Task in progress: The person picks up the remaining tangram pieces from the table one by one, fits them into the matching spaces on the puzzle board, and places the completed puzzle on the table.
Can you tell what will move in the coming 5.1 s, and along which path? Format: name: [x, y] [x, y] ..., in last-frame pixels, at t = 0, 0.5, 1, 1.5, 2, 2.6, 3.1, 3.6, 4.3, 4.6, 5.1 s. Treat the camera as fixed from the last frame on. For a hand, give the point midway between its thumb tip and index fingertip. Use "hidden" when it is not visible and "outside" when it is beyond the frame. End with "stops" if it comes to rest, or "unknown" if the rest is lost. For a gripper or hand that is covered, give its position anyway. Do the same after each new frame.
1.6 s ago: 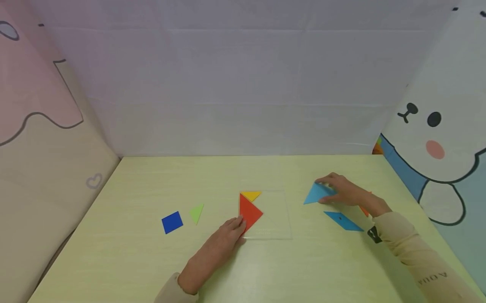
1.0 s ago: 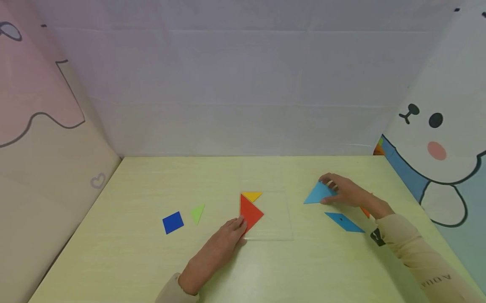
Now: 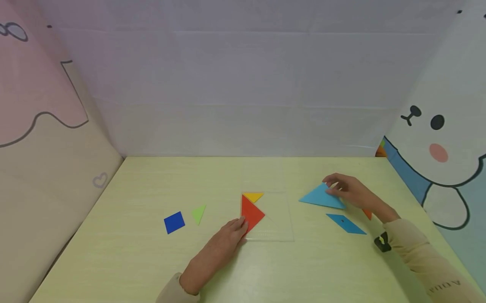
large light blue triangle tangram piece: [323, 197] [320, 199] [315, 201] [309, 205] [302, 209] [294, 215] [288, 220] [283, 223] [276, 227] [273, 228] [270, 229]
right hand: [324, 188] [322, 189] [317, 190] [311, 194] [304, 198] [295, 205] [290, 209] [284, 213] [278, 217] [275, 218] [271, 218]

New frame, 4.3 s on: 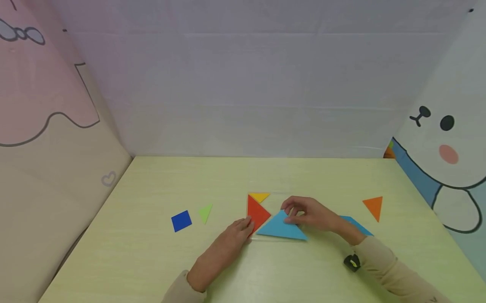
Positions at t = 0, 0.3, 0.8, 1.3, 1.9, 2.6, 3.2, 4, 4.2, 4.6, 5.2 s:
large light blue triangle tangram piece: [282, 227] [279, 228] [276, 229] [274, 230] stops
right hand: [284, 217] [281, 218] [276, 218] [274, 219] [272, 220] [273, 221] [273, 222] [273, 220] [273, 220] [273, 220] [278, 220]

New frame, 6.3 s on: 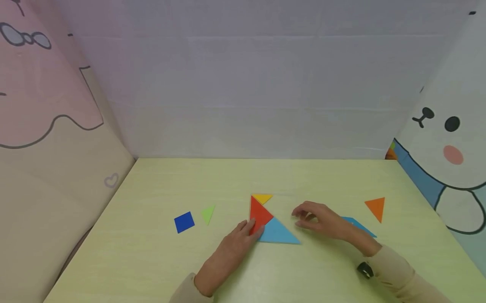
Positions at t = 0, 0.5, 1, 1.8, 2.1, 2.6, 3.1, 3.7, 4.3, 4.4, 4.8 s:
right hand: [294, 221] [300, 221] [306, 221] [318, 220] [323, 220] [330, 220] [339, 222] [346, 223] [350, 223] stops

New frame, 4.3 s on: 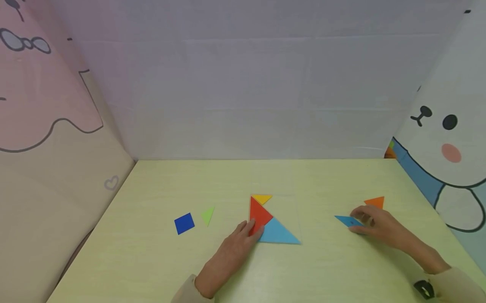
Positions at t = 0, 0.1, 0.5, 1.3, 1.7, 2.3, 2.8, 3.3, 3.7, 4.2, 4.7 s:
blue parallelogram tangram piece: [353, 223] [353, 223] [353, 224] [355, 227] [353, 227] [348, 226] [341, 225] [332, 223] [326, 221] [317, 218] [309, 216]
right hand: [349, 223] [349, 223] [351, 224] [350, 220] [348, 219] [344, 217] [339, 216] [331, 215] [325, 214] [317, 213] [310, 210]

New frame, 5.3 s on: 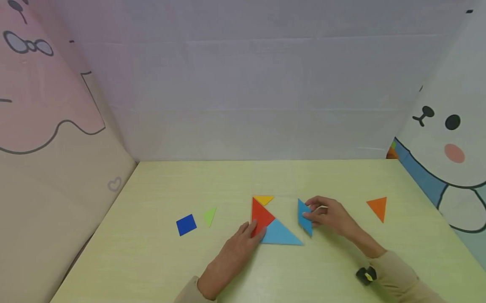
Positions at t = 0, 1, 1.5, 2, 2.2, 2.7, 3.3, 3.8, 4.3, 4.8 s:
blue parallelogram tangram piece: [305, 218] [298, 220] [296, 222] [296, 223] stops
right hand: [304, 212] [297, 215] [294, 216] [294, 218] [294, 219] stops

